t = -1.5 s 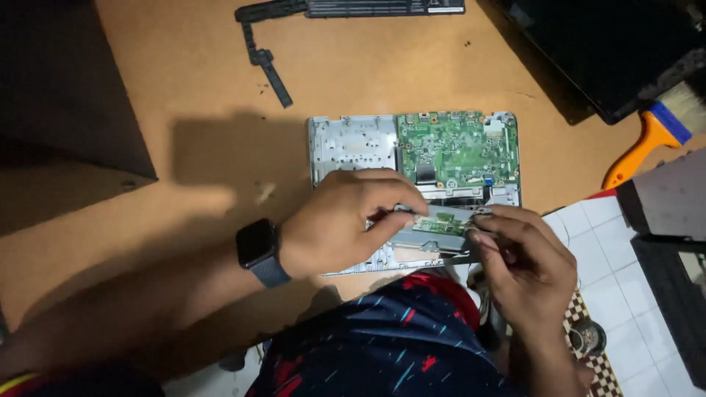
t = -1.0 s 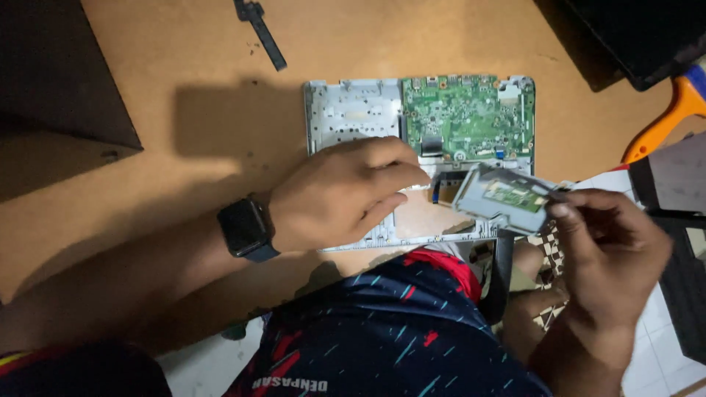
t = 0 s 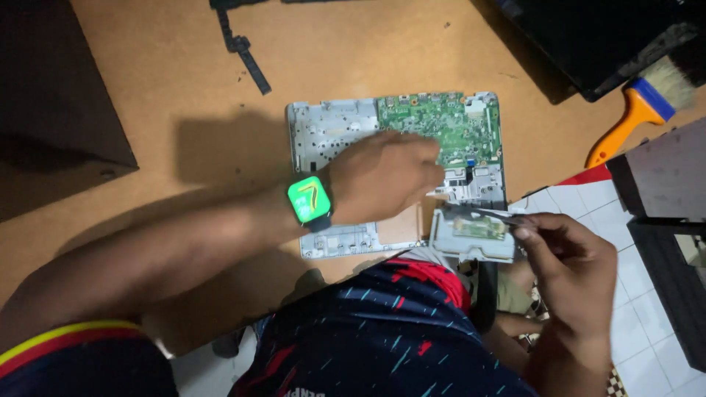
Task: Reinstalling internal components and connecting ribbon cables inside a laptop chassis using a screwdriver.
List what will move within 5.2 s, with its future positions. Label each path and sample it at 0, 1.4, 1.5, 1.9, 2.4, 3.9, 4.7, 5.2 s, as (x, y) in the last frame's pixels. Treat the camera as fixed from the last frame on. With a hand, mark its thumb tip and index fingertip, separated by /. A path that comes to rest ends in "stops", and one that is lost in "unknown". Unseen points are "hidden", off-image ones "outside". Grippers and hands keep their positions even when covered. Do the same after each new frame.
silver laptop chassis with green motherboard: (397, 174) (398, 172) (398, 172) (409, 170) (411, 169) (413, 162) stops
touchpad module with small green board: (474, 234) (414, 216) (413, 217) (424, 216) (424, 215) hidden (430, 209) (430, 209)
small red-handled screwdriver: (516, 222) (458, 197) (454, 197) (466, 196) (464, 200) hidden hidden hidden
left hand: (422, 186)/(420, 187) (427, 158)/(421, 175) (428, 157)/(421, 176) (434, 156)/(423, 173) (435, 155)/(423, 175) (449, 241)/(436, 233) (418, 249)/(414, 236) (415, 248)/(409, 245)
right hand: (518, 231)/(523, 222) (456, 206)/(464, 206) (452, 207)/(460, 207) (463, 207)/(470, 204) (465, 206)/(470, 201) (512, 214)/(526, 200) (516, 215)/(527, 195) (524, 210)/(531, 197)

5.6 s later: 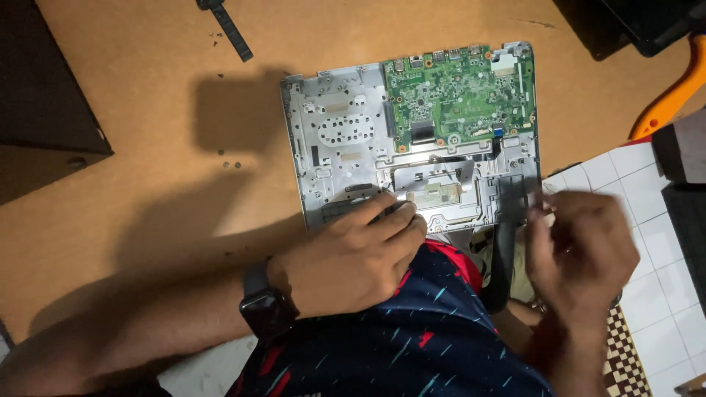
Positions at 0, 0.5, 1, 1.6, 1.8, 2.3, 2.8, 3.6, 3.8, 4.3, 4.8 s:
small red-handled screwdriver: (543, 203) (471, 236) (472, 239) (469, 241) (471, 240) (470, 154) (466, 194) (483, 195) (488, 189) (509, 184) (503, 181)
left hand: (419, 245)/(415, 236) (421, 240)/(418, 232) (425, 233)/(408, 237) (417, 227)/(396, 252) (418, 228)/(396, 255) (402, 193)/(418, 177) (413, 244)/(416, 235) (412, 247)/(426, 233) (422, 249)/(429, 234) (237, 141)/(260, 123) (227, 178)/(232, 169)
right hand: (535, 204)/(548, 216) (468, 245)/(463, 227) (457, 238)/(460, 221) (457, 241)/(459, 228) (458, 238)/(460, 224) (467, 181)/(474, 145) (464, 209)/(467, 194) (481, 215)/(486, 194) (492, 209)/(496, 191) (501, 211)/(512, 182) (507, 193)/(508, 182)

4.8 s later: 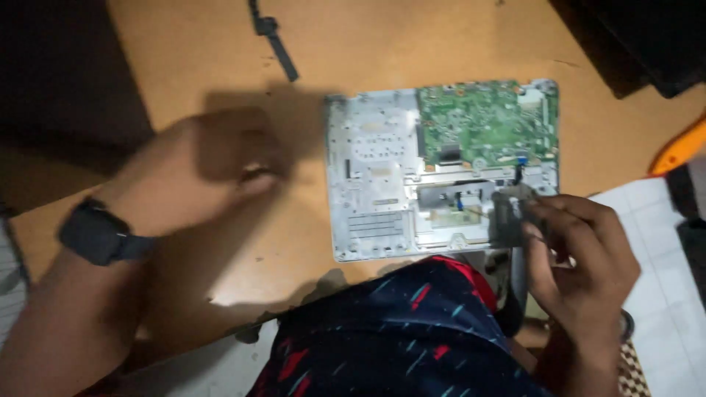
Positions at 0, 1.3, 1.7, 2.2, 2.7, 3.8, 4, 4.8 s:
small red-handled screwdriver: (529, 210) (525, 213) (532, 216) (475, 280) (467, 263) (527, 252) (560, 250) (560, 222)
tiny screw: hidden hidden hidden (423, 272) (423, 243) (475, 214) (515, 216) (494, 191)
left hand: (273, 185)/(278, 177) (278, 174)/(283, 180) (272, 164)/(274, 169) (417, 267)/(415, 269) (417, 239)/(431, 243) (417, 218)/(440, 193) (452, 220)/(463, 191) (464, 236)/(452, 238)
right hand: (532, 221)/(534, 211) (527, 236)/(527, 212) (531, 235)/(537, 201) (470, 286)/(474, 272) (470, 277)/(468, 258) (530, 259)/(542, 255) (564, 255)/(575, 253) (573, 226)/(572, 223)

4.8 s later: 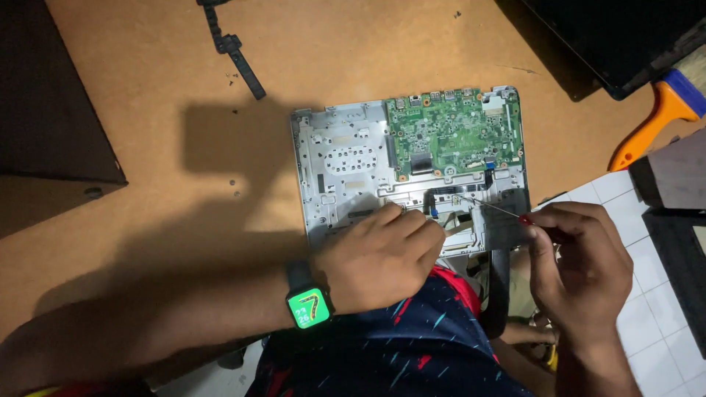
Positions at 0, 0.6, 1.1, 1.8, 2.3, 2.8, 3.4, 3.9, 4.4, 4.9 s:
small red-handled screwdriver: (524, 221) (504, 214) (500, 210) (477, 198) (471, 188) (469, 190) (478, 195) (479, 197) (474, 191) (473, 190)
left hand: (434, 242)/(424, 244) (428, 247)/(414, 252) (429, 244)/(411, 256) (421, 251)/(405, 266) (427, 267)/(414, 272) (425, 258)/(409, 269) (424, 254)/(411, 265) (425, 256)/(417, 262) (424, 267)/(419, 256) (425, 270)/(426, 250)
right hand: (535, 224)/(534, 222) (511, 218)/(513, 213) (522, 221)/(504, 213) (537, 216)/(485, 189) (494, 217)/(489, 214) (495, 208)/(488, 207) (472, 214)/(478, 190) (482, 219)/(474, 194) (490, 203)/(463, 177) (490, 198)/(469, 175)

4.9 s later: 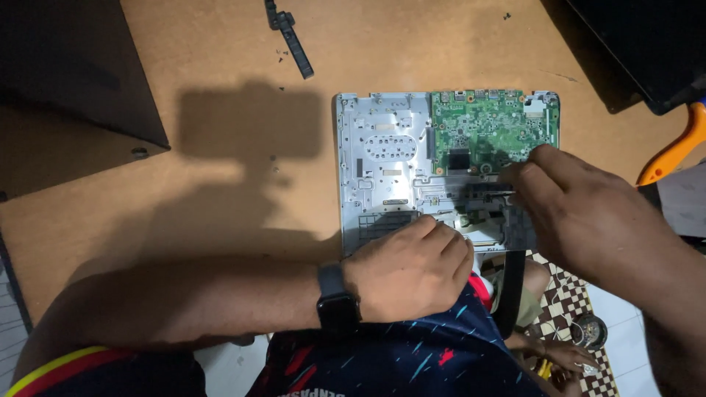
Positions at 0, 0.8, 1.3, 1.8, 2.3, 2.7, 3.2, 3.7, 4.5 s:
small red-handled screwdriver: (512, 190) (587, 201) (578, 209) (576, 218) (532, 247) (519, 247) (513, 233) (495, 221) (563, 204)
tiny screw: (272, 158) hidden hidden hidden (445, 217) (445, 217) (444, 202) (447, 204) (491, 189)
left hand: (460, 263)/(460, 244) (280, 157)/(294, 168) (258, 156)/(272, 167) (269, 164)/(270, 171) (445, 228)/(450, 219) (445, 215)/(451, 216) (444, 209)/(449, 206) (445, 213)/(450, 205) (410, 229)/(434, 225)
right hand: (529, 199)/(511, 175) (597, 198)/(591, 186) (585, 203)/(578, 200) (575, 216)/(583, 210) (539, 246)/(541, 242) (525, 252)/(529, 246) (518, 235)/(518, 229) (511, 223)/(509, 218) (568, 207)/(572, 201)

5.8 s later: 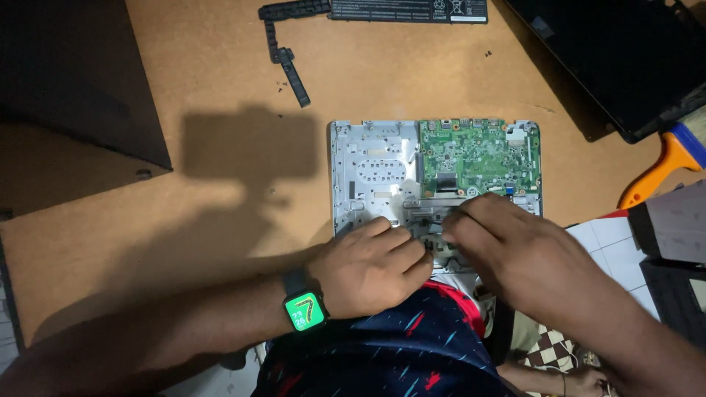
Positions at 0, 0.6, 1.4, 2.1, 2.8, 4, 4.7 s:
small red-handled screwdriver: (448, 226) (434, 220) (431, 218) (422, 215) (422, 213) (423, 204) (473, 182)
left hand: (424, 258)/(406, 271) (422, 259)/(410, 263) (417, 265)/(412, 266) (411, 271)/(407, 271) (410, 273)/(408, 273) (410, 274)/(408, 273) (417, 274)/(417, 261)
right hand: (470, 249)/(453, 238) (482, 238)/(451, 229) (439, 242)/(451, 228) (475, 234)/(443, 228) (433, 222)/(450, 216) (469, 222)/(438, 211) (492, 205)/(463, 178)

